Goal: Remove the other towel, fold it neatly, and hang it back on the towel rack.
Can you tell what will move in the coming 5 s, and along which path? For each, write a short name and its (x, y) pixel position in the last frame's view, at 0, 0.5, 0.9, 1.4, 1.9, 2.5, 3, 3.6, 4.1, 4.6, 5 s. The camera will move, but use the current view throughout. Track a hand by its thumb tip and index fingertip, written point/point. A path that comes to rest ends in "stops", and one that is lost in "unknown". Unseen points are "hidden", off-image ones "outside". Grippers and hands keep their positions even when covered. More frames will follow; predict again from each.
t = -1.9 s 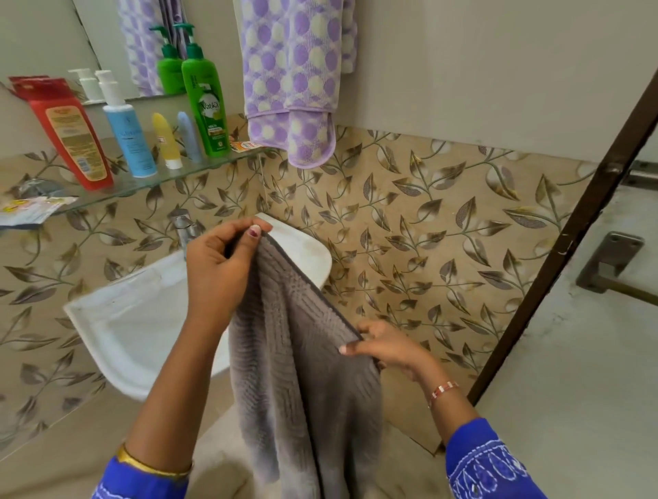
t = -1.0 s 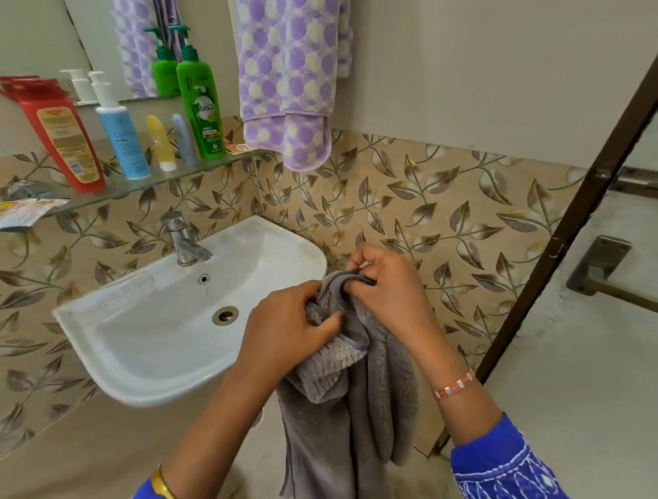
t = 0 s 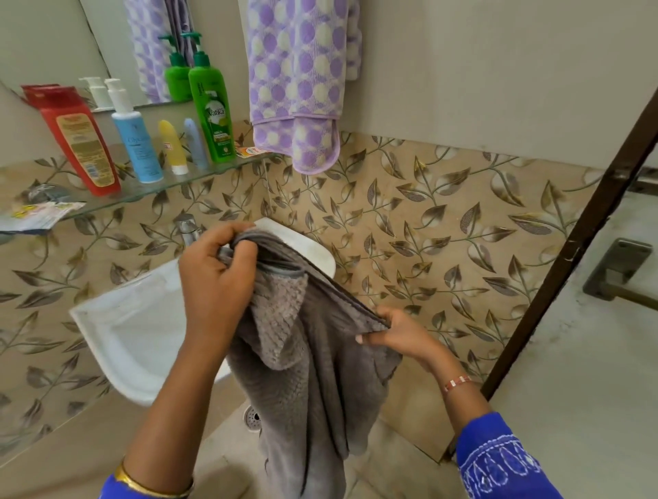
grey textured towel: (308, 360) (325, 387) (339, 376) (308, 351) (304, 340) (321, 369) (352, 411) (344, 396) (334, 400) (339, 408) (339, 405)
left hand: (244, 240)/(261, 228) (339, 313)/(326, 260) (311, 280)/(320, 276) (244, 260)/(251, 246) (221, 257)/(225, 245) (255, 246)/(247, 246) (328, 253)/(321, 285) (336, 295)/(318, 313) (319, 293)/(319, 295) (350, 307)/(353, 298) (327, 299)/(345, 300)
right hand: (352, 341)/(356, 327) (349, 293)/(356, 285) (336, 296)/(347, 280) (382, 306)/(396, 293) (389, 284)/(393, 278) (402, 261)/(410, 276) (321, 314)/(311, 282) (340, 301)/(343, 301) (348, 330)/(337, 316) (338, 296)/(343, 293) (336, 297)/(343, 298)

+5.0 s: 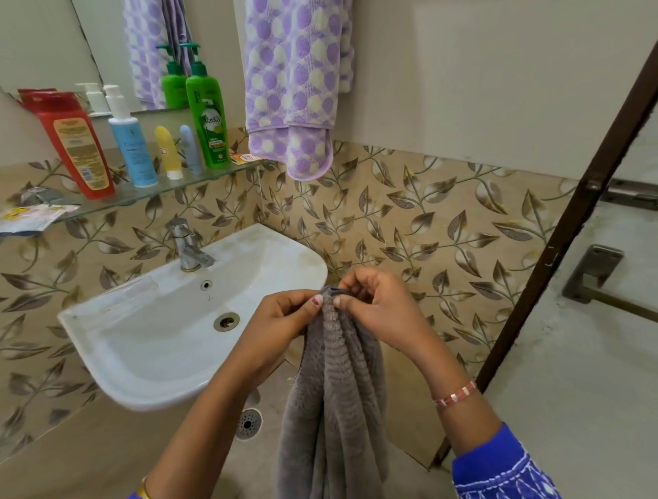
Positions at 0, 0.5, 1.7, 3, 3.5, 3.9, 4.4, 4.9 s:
grey textured towel: (333, 401) (330, 400) (335, 398) (326, 343) (340, 326) (354, 330) (357, 316) (354, 313)
left hand: (321, 299)/(338, 301) (315, 308)/(326, 303) (339, 314)/(337, 301) (217, 233)/(229, 235) (253, 207)/(270, 202) (244, 192)/(250, 201) (247, 181)/(246, 197) (348, 173)/(343, 178)
right hand: (330, 298)/(336, 298) (318, 303)/(320, 295) (318, 299)/(332, 293) (390, 274)/(418, 261) (424, 231)/(449, 207) (426, 199)/(435, 189) (439, 178)/(458, 184) (361, 169)/(381, 183)

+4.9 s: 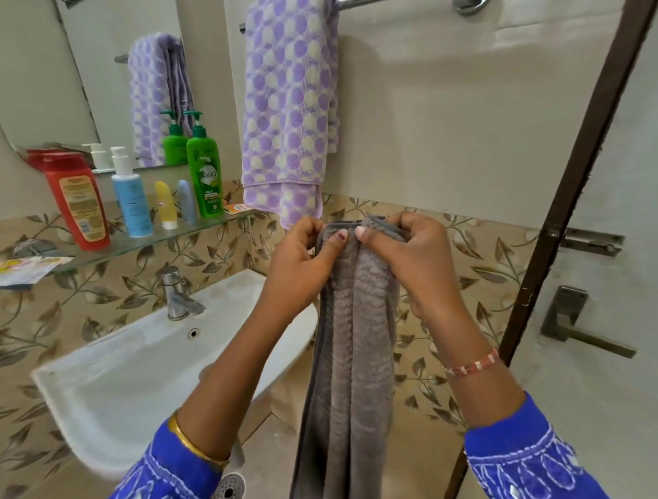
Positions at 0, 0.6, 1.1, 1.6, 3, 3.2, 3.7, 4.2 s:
grey textured towel: (352, 360) (354, 364) (339, 347) (343, 322) (375, 39) (376, 42) (376, 64) (374, 76)
left hand: (343, 230)/(338, 235) (336, 259)/(343, 233) (287, 214)/(300, 197) (318, 292)/(309, 264) outside outside outside outside
right hand: (354, 227)/(371, 239) (386, 221)/(380, 209) (370, 232)/(375, 218) (356, 195)/(368, 180) outside outside outside outside

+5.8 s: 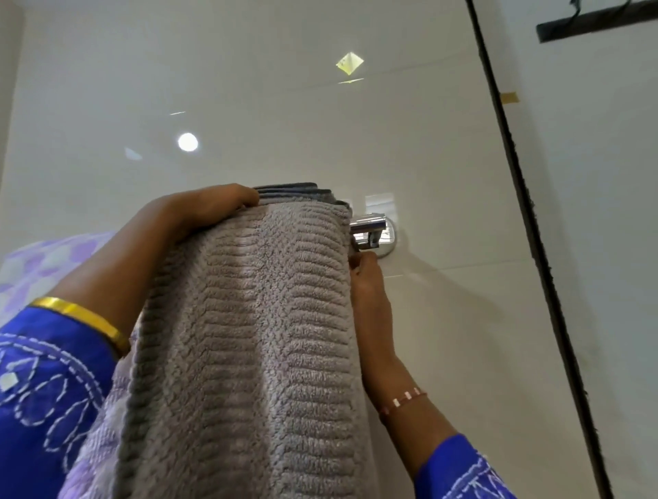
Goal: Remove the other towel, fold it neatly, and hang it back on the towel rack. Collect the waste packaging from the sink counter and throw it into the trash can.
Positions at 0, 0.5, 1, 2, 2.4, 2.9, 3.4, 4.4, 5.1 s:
grey textured towel: (257, 345) (288, 346) (311, 365) (330, 373) (318, 395) (321, 386) outside stops
left hand: (259, 201)/(260, 225) (303, 184)/(297, 197) (304, 212)/(296, 203) (307, 265)/(278, 212) (310, 336)/(290, 272) (318, 473)/(275, 386) outside unknown

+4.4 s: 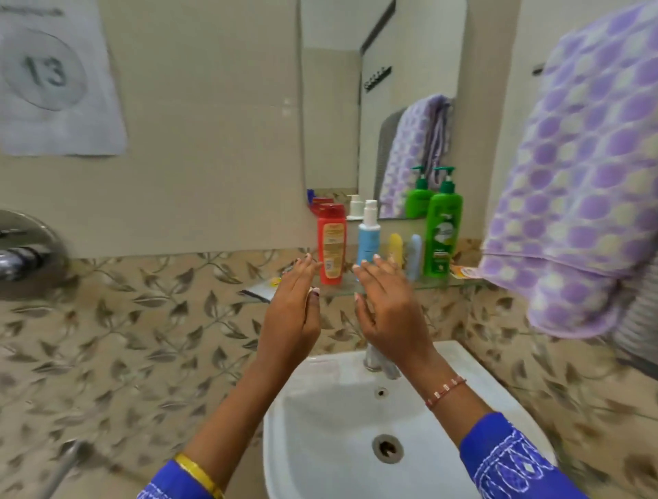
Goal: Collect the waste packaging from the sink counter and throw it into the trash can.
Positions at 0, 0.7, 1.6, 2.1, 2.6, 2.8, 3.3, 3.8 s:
orange and white Gala wrapper: (265, 289) (272, 278) (330, 278) (398, 278) (415, 283) (416, 297) (374, 332) (276, 364)
small orange and white packet: (466, 272) (466, 272) (466, 272) (455, 269) (457, 269) (447, 279) (376, 309) (289, 396)
left hand: (315, 290)/(318, 259) (260, 267)/(266, 248) (318, 282)/(325, 273) (383, 283)/(388, 275) (398, 290)/(403, 284) (396, 303)/(402, 298) (357, 333)/(365, 329) (263, 370)/(268, 362)
right hand: (361, 295)/(359, 268) (287, 306)/(279, 284) (351, 258)/(347, 254) (458, 278)/(453, 269) (453, 277)/(454, 282) (468, 281)/(464, 280) (390, 333)/(388, 328) (313, 387)/(313, 372)

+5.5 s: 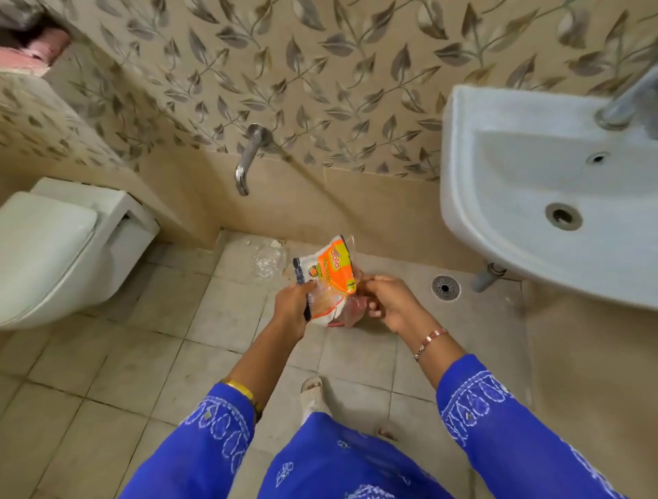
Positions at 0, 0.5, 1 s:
orange and white Gala wrapper: (326, 276) (320, 285) (325, 297)
small orange and white packet: (327, 317) (321, 303) (326, 304)
clear plastic wrapper: (352, 307) (331, 274) (333, 310)
left hand: (316, 286)/(317, 284) (304, 292)/(308, 283) (315, 303)/(315, 304)
right hand: (355, 289)/(354, 286) (334, 294)/(332, 288) (337, 302)/(334, 301)

